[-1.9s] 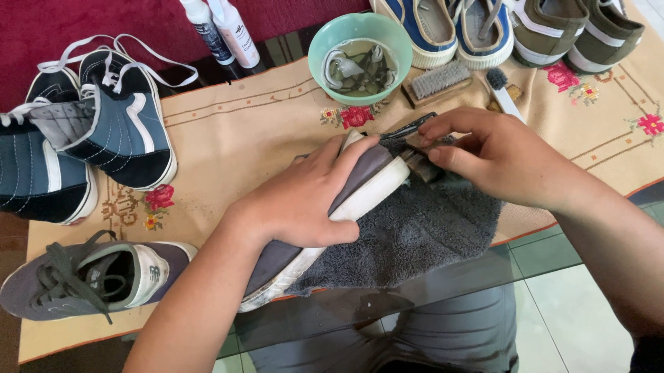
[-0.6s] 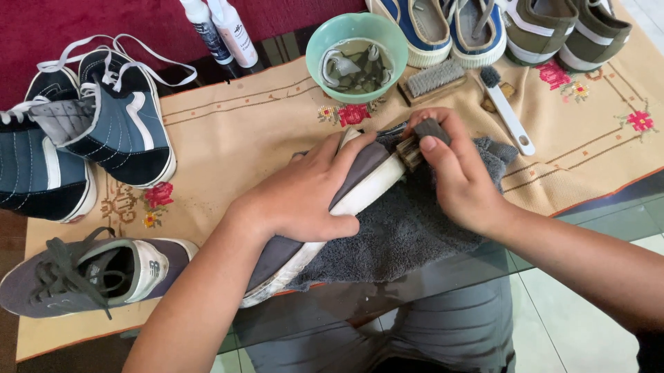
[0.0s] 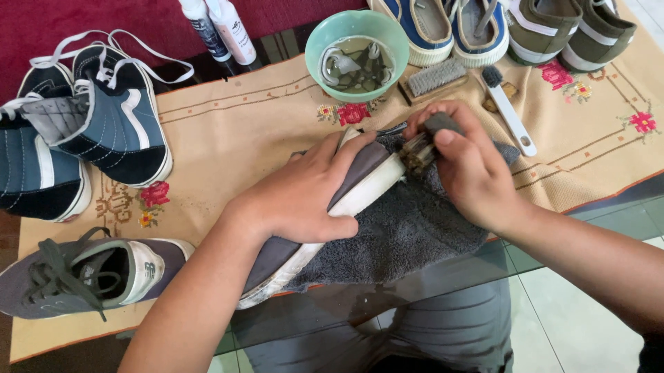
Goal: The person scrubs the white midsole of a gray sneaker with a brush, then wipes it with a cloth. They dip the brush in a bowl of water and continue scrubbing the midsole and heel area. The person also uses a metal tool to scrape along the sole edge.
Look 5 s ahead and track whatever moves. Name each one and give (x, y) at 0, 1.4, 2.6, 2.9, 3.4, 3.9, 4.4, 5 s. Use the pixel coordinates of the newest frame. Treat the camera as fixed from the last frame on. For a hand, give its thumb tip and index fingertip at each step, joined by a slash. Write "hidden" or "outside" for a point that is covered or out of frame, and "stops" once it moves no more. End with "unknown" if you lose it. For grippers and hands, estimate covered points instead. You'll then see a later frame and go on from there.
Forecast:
wooden brush with dark bristles: (430, 141) (428, 145) (427, 137) (431, 139) (424, 142) (410, 149) (388, 198) (386, 158)
right hand: (442, 135)/(425, 122) (437, 140)/(421, 128) (438, 129)/(422, 123) (440, 136)/(427, 123) (430, 137)/(417, 127) (403, 152)/(404, 137) (374, 236)/(358, 201) (372, 201)/(353, 151)

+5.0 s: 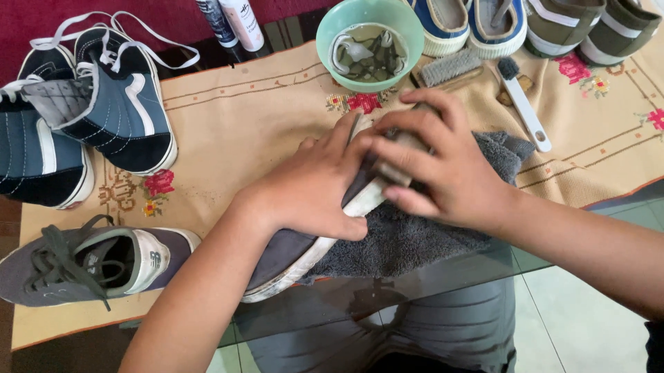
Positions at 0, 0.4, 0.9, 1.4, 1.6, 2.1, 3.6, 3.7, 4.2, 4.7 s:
wooden brush with dark bristles: (403, 150) (389, 222) (398, 163) (387, 229) (394, 198) (407, 182) (479, 111) stops
dark gray fluffy cloth: (417, 220) (417, 220) (417, 220) (417, 220) (417, 220) (417, 220) (410, 213) (409, 217) (386, 207) (385, 212)
left hand: (364, 228)/(372, 134) (361, 240)/(384, 128) (364, 231)/(377, 135) (361, 235)/(383, 126) stops
right hand: (386, 194)/(368, 142) (401, 286)/(355, 254) (385, 196)/(366, 150) (387, 277)/(350, 259) (376, 246)/(357, 211) (399, 216)/(380, 182) (418, 150)/(417, 145) (411, 164)/(419, 152) (382, 235)/(359, 204) (375, 215)/(363, 185)

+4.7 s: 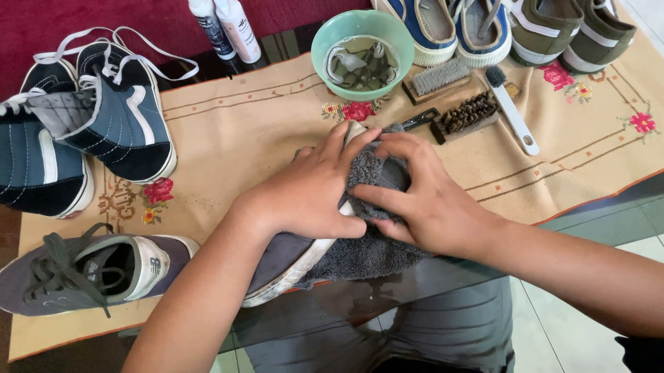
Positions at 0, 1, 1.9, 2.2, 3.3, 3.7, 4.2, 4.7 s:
gray unlaced sneaker with white sole: (322, 213) (320, 214) (323, 205) (349, 179) (321, 141) (320, 144) (317, 153) (316, 157)
wooden brush with dark bristles: (466, 117) (466, 117) hidden hidden (466, 115) (465, 116) (448, 45) (356, 55)
dark gray fluffy cloth: (379, 212) (393, 215) (403, 215) stops
left hand: (362, 226)/(377, 127) (359, 223)/(373, 129) (349, 229)/(384, 123) (336, 219)/(417, 121) (371, 175)/(360, 101) (365, 190)/(315, 106) (359, 223)/(310, 136) (359, 195)/(323, 140)
right hand: (370, 218)/(358, 189) (415, 166)/(403, 149) (476, 178)/(460, 178) (497, 140)/(478, 88) (504, 115)/(468, 80) (490, 129)/(460, 92) (453, 68)/(453, 12) (364, 74)/(343, 17)

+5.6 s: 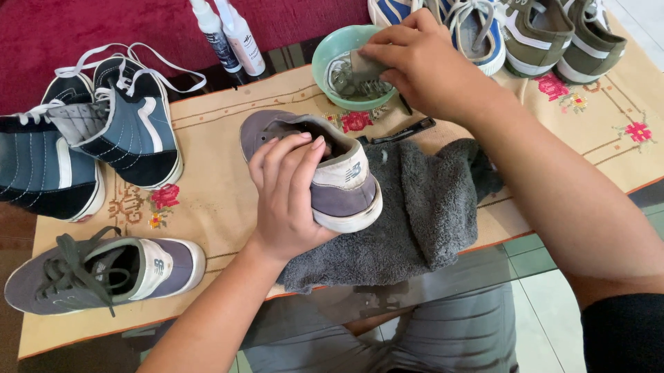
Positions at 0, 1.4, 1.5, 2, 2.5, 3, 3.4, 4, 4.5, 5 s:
wooden brush with dark bristles: (369, 65) (384, 62) (412, 75) (408, 208) (402, 181) (398, 226) (404, 187) (400, 210) (397, 166) (408, 185)
left hand: (354, 201)/(322, 148) (360, 199)/(333, 161) (363, 190)/(326, 177) (361, 195)/(329, 187) (358, 190)/(332, 188) (361, 191)/(334, 186) (361, 190)/(333, 186) (367, 191)/(332, 185) (365, 194)/(337, 186) (366, 200)/(340, 194)
right hand: (385, 76)/(362, 49) (408, 81)/(404, 19) (425, 98)/(423, 25) (430, 261)/(388, 205) (400, 223)/(386, 156) (390, 269)/(381, 206) (390, 224)/(395, 155) (394, 258)/(381, 186) (403, 196)/(380, 136) (415, 222)/(378, 158)

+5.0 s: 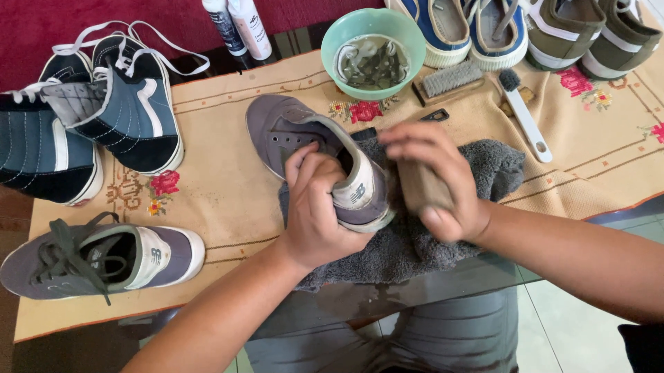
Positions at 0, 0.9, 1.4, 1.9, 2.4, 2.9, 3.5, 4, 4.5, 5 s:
wooden brush with dark bristles: (420, 181) (418, 187) (407, 223) (406, 227) (421, 188) (419, 178) (416, 193) (414, 209) (389, 241) (419, 165)
left hand: (375, 195)/(348, 188) (374, 187)/(343, 181) (374, 191)/(341, 180) (375, 190)/(341, 180) (377, 191)/(343, 181) (379, 187)/(346, 178) (378, 187)/(345, 180) (372, 185)/(340, 180) stops
right hand: (426, 221)/(389, 152) (388, 218)/(393, 173) (388, 259)/(381, 236) (384, 265)/(375, 246) (402, 227)/(397, 173) (392, 209)/(394, 165) (402, 233)/(396, 186) (398, 251)/(399, 210) (385, 289)/(376, 285) (403, 209)/(411, 169)

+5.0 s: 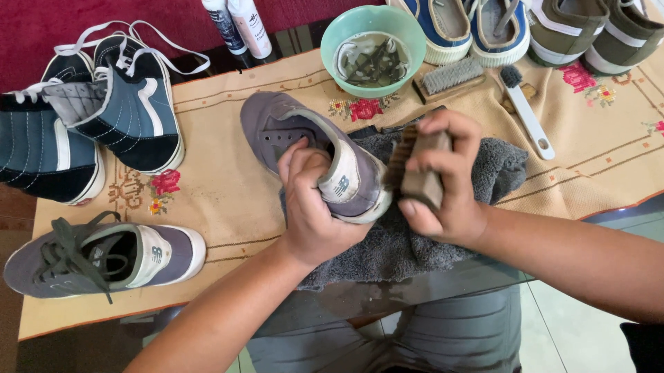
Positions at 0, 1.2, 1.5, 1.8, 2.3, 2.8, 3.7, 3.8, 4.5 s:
wooden brush with dark bristles: (419, 162) (413, 207) (401, 217) (395, 223) (417, 174) (396, 231) (417, 193) (399, 228) (424, 190)
left hand: (368, 184)/(336, 180) (379, 181)/(335, 173) (377, 178)/(337, 173) (371, 175)/(337, 171) (370, 177)/(337, 175) (372, 185)/(336, 179) (372, 182)/(336, 178) (373, 186)/(334, 181) (383, 196)/(340, 189)
right hand: (403, 206)/(411, 166) (384, 238)/(387, 214) (382, 261)/(374, 251) (389, 270)/(369, 266) (397, 217)/(400, 180) (393, 281)/(372, 273) (400, 240)/(395, 202) (394, 274)/(384, 264) (436, 240)/(411, 197)

